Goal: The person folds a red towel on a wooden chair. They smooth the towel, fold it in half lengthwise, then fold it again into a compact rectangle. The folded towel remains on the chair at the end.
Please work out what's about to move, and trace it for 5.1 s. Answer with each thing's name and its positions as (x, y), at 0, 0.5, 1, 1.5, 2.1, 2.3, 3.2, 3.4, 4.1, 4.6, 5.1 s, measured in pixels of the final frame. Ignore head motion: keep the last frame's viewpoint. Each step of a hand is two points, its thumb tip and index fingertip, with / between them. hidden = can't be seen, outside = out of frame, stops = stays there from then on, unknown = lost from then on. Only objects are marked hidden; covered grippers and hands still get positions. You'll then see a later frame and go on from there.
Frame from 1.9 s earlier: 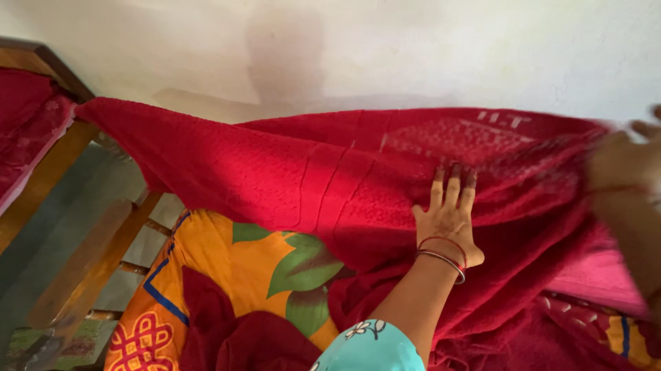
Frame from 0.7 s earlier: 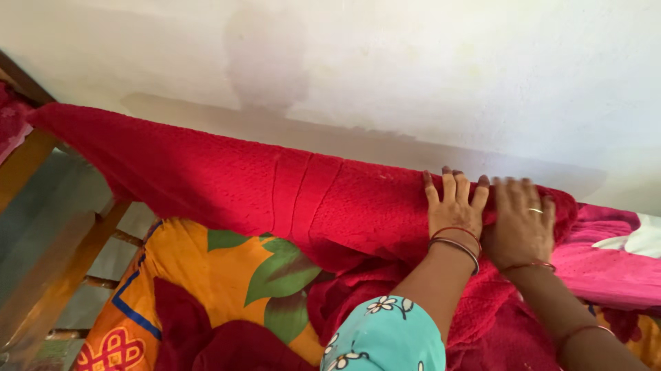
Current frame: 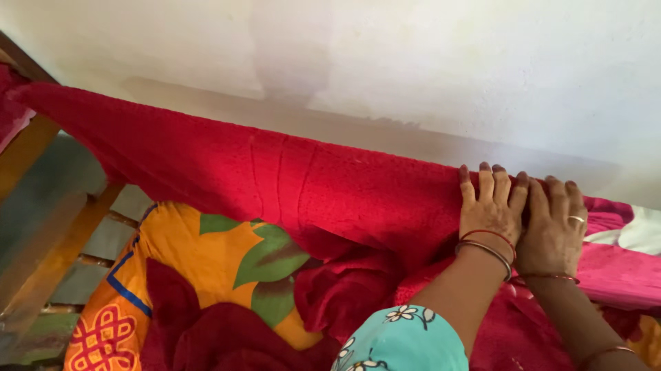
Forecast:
red towel: (346, 201) (358, 203) (360, 202) (360, 198) (363, 198) (363, 202) (362, 198) (369, 204) (378, 205) (387, 210) (386, 205)
left hand: (516, 205)/(521, 170) (530, 220)/(521, 168) (520, 248)/(528, 158) (522, 243)/(535, 159) (516, 258)/(537, 165) (520, 256)/(529, 170) (517, 249)/(528, 168) (535, 259)/(524, 171) (526, 258)/(530, 169) (564, 242)/(578, 179) (561, 239)/(578, 176)
right hand: (519, 211)/(534, 178) (535, 222)/(557, 200) (603, 174)/(600, 162) (534, 214)/(543, 171) (525, 218)/(545, 169) (528, 216)/(542, 168) (535, 211)/(542, 185) (599, 190)/(598, 167) (554, 220)/(554, 174) (585, 231)/(606, 183) (577, 240)/(624, 200)

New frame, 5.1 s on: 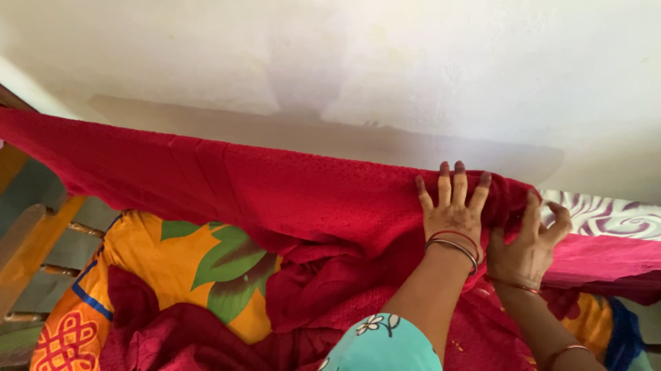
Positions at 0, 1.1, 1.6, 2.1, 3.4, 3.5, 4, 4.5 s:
red towel: (320, 206) (324, 207) (321, 205) (326, 209) (336, 208) (333, 209) (345, 207) (330, 208)
left hand: (478, 229)/(485, 168) (475, 234)/(486, 176) (499, 240)/(519, 175) (497, 248)/(513, 174) (499, 247)/(513, 174) (501, 249)/(515, 175) (491, 236)/(514, 173) (498, 236)/(510, 177)
right hand: (500, 230)/(534, 188) (534, 225)/(533, 175) (525, 240)/(559, 195) (600, 202)/(598, 198) (532, 238)/(583, 198) (522, 240)/(577, 217) (559, 216)/(578, 203) (516, 214)/(516, 179)

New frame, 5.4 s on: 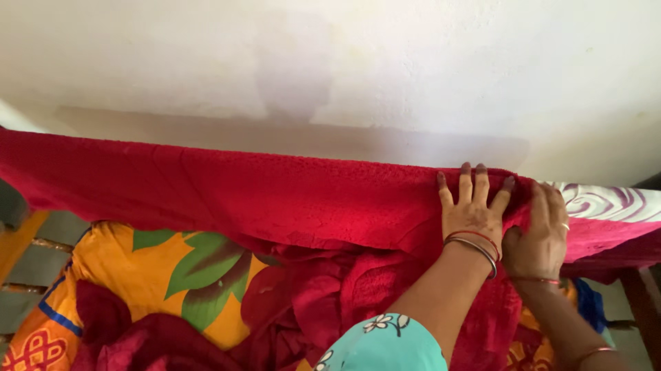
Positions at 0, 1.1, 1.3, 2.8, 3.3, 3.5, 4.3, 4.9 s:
red towel: (305, 204) (313, 207) (321, 201) (299, 202) (295, 203) (306, 198) (330, 202) (323, 201)
left hand: (496, 233)/(508, 177) (508, 233)/(503, 162) (502, 221)/(487, 144) (471, 229)/(485, 158) (476, 221)/(487, 157) (476, 206)/(481, 155) (535, 215)/(534, 172) (533, 200)/(534, 164)
right hand: (521, 226)/(536, 182) (556, 183)/(560, 189) (592, 147)/(589, 145) (481, 213)/(497, 159) (486, 205)/(499, 157) (477, 210)/(491, 158) (552, 198)/(548, 178) (534, 208)/(542, 211)

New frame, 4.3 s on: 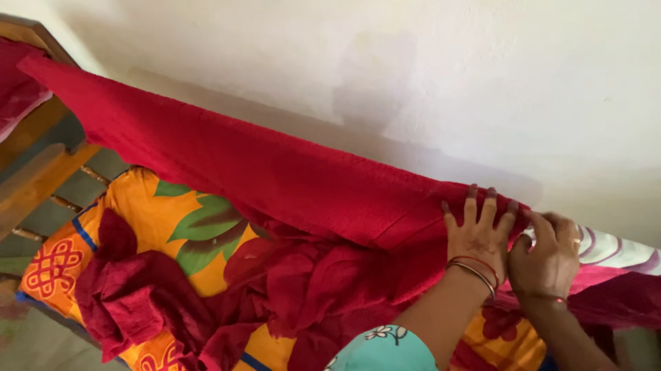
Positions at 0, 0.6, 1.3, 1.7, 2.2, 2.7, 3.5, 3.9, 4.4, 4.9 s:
left hand: (504, 244)/(511, 202) (507, 230)/(513, 195) (490, 247)/(493, 171) (488, 249)/(505, 185) (518, 220)/(516, 207) (512, 209)/(503, 206) (499, 219)/(511, 207) (505, 259)/(530, 209) (515, 252)/(529, 214) (529, 187)/(521, 182)
right hand: (525, 231)/(525, 211) (518, 242)/(528, 248) (495, 211)/(501, 183) (510, 232)/(518, 190) (524, 205)/(523, 189) (569, 226)/(563, 208) (532, 248)/(539, 209) (514, 267)/(536, 230) (547, 244)/(542, 239) (557, 251)/(568, 229)

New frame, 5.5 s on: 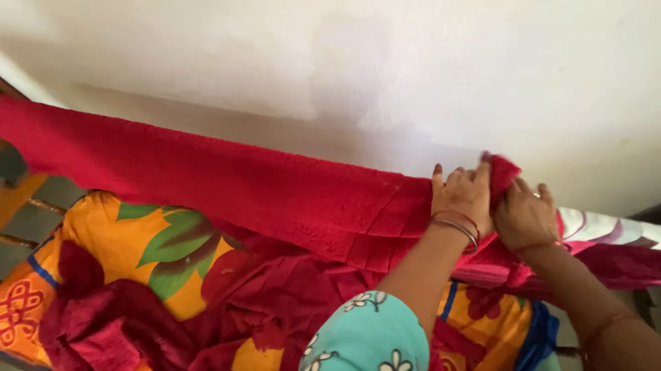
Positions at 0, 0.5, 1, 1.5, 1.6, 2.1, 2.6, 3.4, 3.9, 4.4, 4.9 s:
red towel: (294, 198) (293, 200) (304, 201) (308, 205) (310, 205) (304, 205) (298, 206) (294, 204) (292, 210) (299, 209) (297, 208)
left hand: (491, 206)/(487, 144) (479, 216)/(485, 165) (498, 214)/(478, 169) (476, 196)/(479, 178) (478, 179)/(481, 165) (497, 211)/(499, 199) (513, 233)/(524, 198) (520, 219)/(527, 203) (496, 222)/(508, 206) (508, 220)/(504, 205) (500, 216)/(498, 202)
right hand: (496, 195)/(503, 177) (506, 209)/(508, 192) (570, 192)/(567, 163) (537, 195)/(523, 177) (557, 167)/(546, 157) (515, 216)/(514, 192) (590, 216)/(573, 199) (565, 235)/(571, 213) (523, 227)/(533, 194) (562, 248)/(570, 204) (530, 245)/(573, 212)

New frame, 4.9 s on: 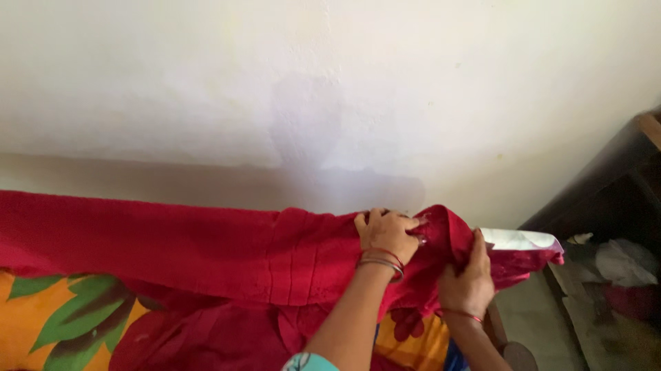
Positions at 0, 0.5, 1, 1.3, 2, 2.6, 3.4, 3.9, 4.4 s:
red towel: (227, 254) (223, 253) (228, 257) (246, 257) (241, 271) (244, 247) (260, 264) (258, 253) (265, 258)
left hand: (420, 238)/(418, 225) (412, 240)/(412, 226) (406, 249)/(408, 227) (405, 232)/(409, 217) (404, 256)/(409, 255) (413, 223)/(414, 218) (432, 258)/(443, 242) (436, 247)/(437, 245) (441, 201)/(445, 206)
right hand: (450, 261)/(478, 228) (428, 227)/(420, 193) (449, 267)/(453, 238) (551, 218)/(570, 181) (486, 252)/(489, 234) (494, 235)/(488, 223) (494, 253)/(489, 239) (518, 255)/(561, 242) (563, 222)/(573, 215)

